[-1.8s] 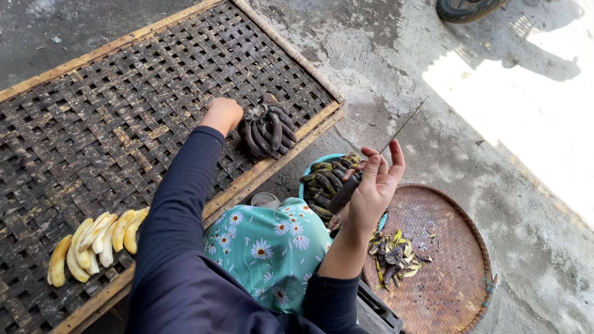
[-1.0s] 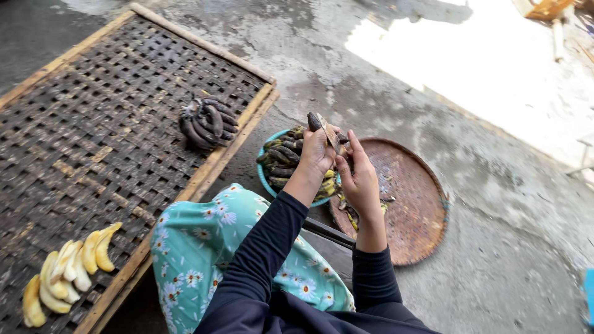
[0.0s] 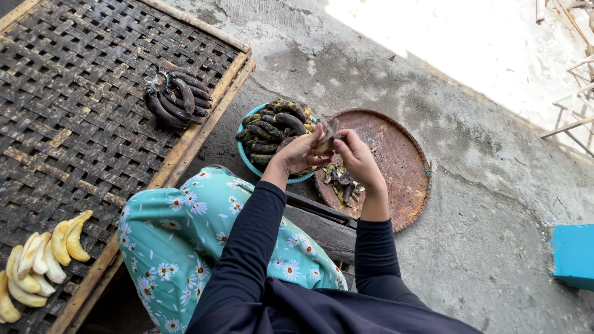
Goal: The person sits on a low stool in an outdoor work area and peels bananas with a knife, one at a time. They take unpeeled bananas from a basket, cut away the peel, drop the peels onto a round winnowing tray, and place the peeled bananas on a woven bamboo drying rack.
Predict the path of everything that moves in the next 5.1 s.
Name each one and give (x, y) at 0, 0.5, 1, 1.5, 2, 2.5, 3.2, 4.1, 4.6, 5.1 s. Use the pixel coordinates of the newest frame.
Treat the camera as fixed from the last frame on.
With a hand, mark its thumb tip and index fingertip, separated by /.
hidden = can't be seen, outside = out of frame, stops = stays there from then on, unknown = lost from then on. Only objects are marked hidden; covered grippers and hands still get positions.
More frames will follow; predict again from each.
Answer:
kitchen knife with dark handle: (357, 113) (383, 97) (349, 150) (314, 129) (340, 136) (357, 159) (322, 129) (298, 144) (282, 154) (275, 139)
small dark-skinned banana: (325, 138) (316, 142) (321, 131) (315, 122) (318, 119) (297, 115) (303, 128) (289, 133) (280, 134) (279, 131)
left hand: (315, 129)/(327, 143) (310, 135)/(321, 141) (325, 133)/(321, 115) (314, 124)/(315, 107) (315, 126)/(319, 107) (294, 114)/(288, 98) (315, 128)/(301, 114) (277, 111)/(287, 106) (266, 108)/(274, 103) (267, 108)/(275, 107)
right hand: (336, 142)/(334, 139) (383, 107)/(386, 106) (351, 143)/(355, 125) (318, 142)/(317, 122) (348, 125)/(334, 124) (358, 144)/(352, 152) (318, 133)/(319, 131) (335, 153)/(336, 134) (292, 164)/(286, 139) (291, 153)/(285, 129)

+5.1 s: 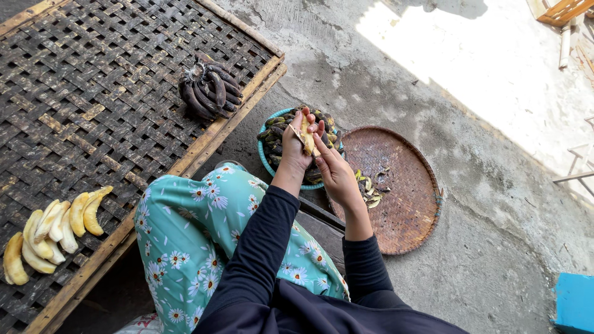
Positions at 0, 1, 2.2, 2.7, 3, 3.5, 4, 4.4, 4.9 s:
kitchen knife with dark handle: (304, 143) (307, 144) (320, 91) (331, 93) (327, 88) (399, 102) (380, 142) (380, 144) (386, 156)
small dark-skinned banana: (307, 135) (253, 125) (68, 205) stops
small dark-skinned banana: (218, 88) hidden hidden (210, 52) (223, 40) (389, 83) (379, 129) (378, 133) (369, 121)
left hand: (298, 112)/(306, 112) (247, 97)/(252, 78) (230, 87)/(234, 80) (216, 56)/(216, 58) (231, 37)/(226, 32) (375, 96)/(389, 73) (366, 137)/(379, 121) (367, 141)/(377, 125) (364, 127)/(368, 111)
right hand: (318, 159)/(316, 134) (278, 134)/(265, 102) (327, 86)/(329, 76) (337, 88)/(339, 75) (335, 85)/(336, 72) (393, 112)/(412, 92) (376, 150)/(389, 133) (379, 148)/(382, 138) (399, 147)/(381, 145)

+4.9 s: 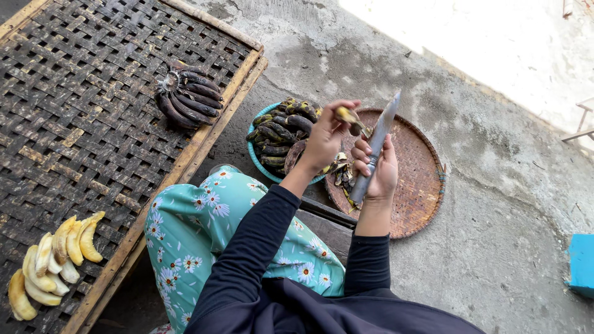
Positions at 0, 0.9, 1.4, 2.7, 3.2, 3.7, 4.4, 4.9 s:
kitchen knife with dark handle: (376, 148) (346, 140) (326, 134) (338, 107) (354, 115) (336, 120) (374, 111) (404, 145)
small dark-skinned banana: (350, 119) (317, 102) (323, 99) (330, 110) (332, 118) (319, 113) (341, 132) (351, 131)
left hand: (348, 122)/(351, 105) (319, 102)/(327, 95) (324, 106)/(329, 92) (327, 114)/(332, 110) (322, 114)/(333, 115) (314, 111)/(319, 109) (334, 122)/(345, 123) (344, 127)/(344, 126)
right hand: (389, 137)/(369, 138) (360, 151)/(366, 123) (336, 150)/(334, 123) (334, 119)/(340, 112) (344, 117)/(339, 118) (328, 127)/(335, 116) (362, 117)/(358, 114) (390, 142)/(394, 138)

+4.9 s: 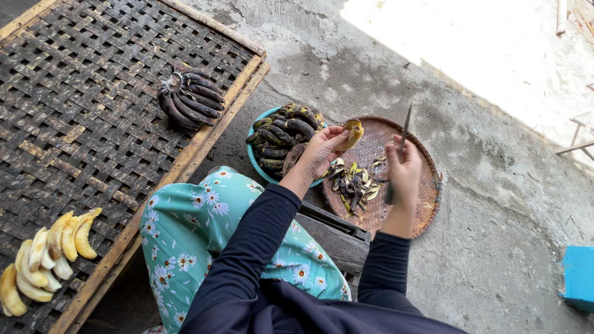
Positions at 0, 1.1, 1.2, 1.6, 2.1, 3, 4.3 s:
kitchen knife with dark handle: (401, 150) (402, 152) (414, 155) (366, 167) (304, 156) hidden (213, 52)
small dark-skinned banana: (349, 135) (340, 154) (339, 154) (313, 140) (294, 133) (297, 133) (35, 249)
left hand: (342, 132)/(343, 131) (342, 136)/(349, 130) (342, 136)/(352, 132) (303, 114)/(314, 112) (277, 109)/(289, 104) (285, 109)/(297, 105) (59, 208)/(42, 206)
right hand: (388, 147)/(392, 143) (392, 145)/(388, 148) (405, 147)/(404, 149) (376, 155)/(372, 140) (310, 168)/(307, 145) (306, 149)/(303, 128) (214, 70)/(223, 42)

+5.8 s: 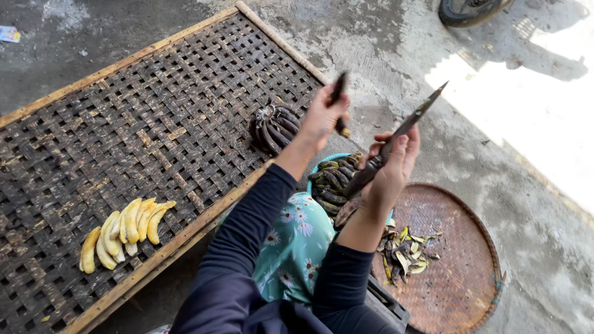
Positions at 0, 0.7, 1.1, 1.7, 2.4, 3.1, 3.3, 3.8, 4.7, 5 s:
kitchen knife with dark handle: (394, 139) (438, 214) (435, 224) (431, 241) (403, 210) (463, 228) (464, 234) (406, 218) (419, 220) (432, 231)
small dark-skinned banana: (339, 102) (433, 205) (429, 211) (392, 162) (394, 183) (402, 223) (393, 217) (387, 203) (384, 199) (381, 193)
left hand: (348, 92)/(342, 89) (426, 208)/(440, 193) (425, 218)/(438, 202) (386, 162)/(386, 146) (402, 184)/(396, 176) (388, 234)/(412, 216) (387, 225)/(405, 215) (383, 202)/(387, 196) (389, 189)/(396, 190) (386, 191)/(386, 177)
right hand: (405, 139)/(412, 122) (432, 226)/(453, 210) (440, 225)/(439, 217) (448, 232)/(430, 229) (402, 223)/(423, 198) (469, 221)/(474, 204) (471, 228)/(474, 215) (393, 212)/(396, 203) (412, 209)/(410, 210) (427, 217)/(427, 219)

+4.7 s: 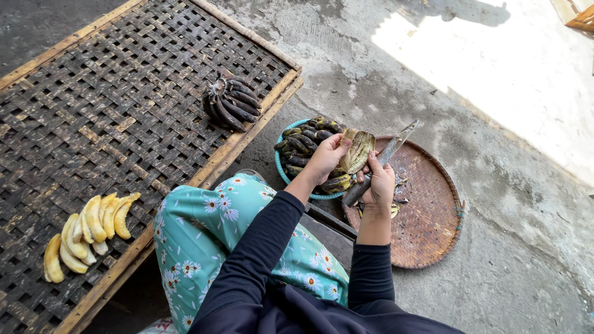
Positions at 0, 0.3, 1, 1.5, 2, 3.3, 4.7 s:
kitchen knife with dark handle: (381, 161) (394, 168) (382, 161) (316, 160) (307, 161) (304, 136) (359, 107)
small dark-skinned banana: (347, 148) (344, 144) (349, 158) (308, 142) (299, 136) (300, 136) (62, 234)
left hand: (350, 137)/(356, 139) (348, 140)/(346, 128) (330, 134)/(345, 147) (291, 114)/(304, 113) (283, 108)/(296, 106) (283, 110)/(302, 108) (217, 116)/(221, 109)
right hand: (373, 153)/(372, 154) (388, 157)/(388, 159) (365, 159)/(368, 152) (321, 171)/(322, 147) (312, 175)/(313, 150) (306, 146)/(306, 122) (371, 99)/(377, 91)

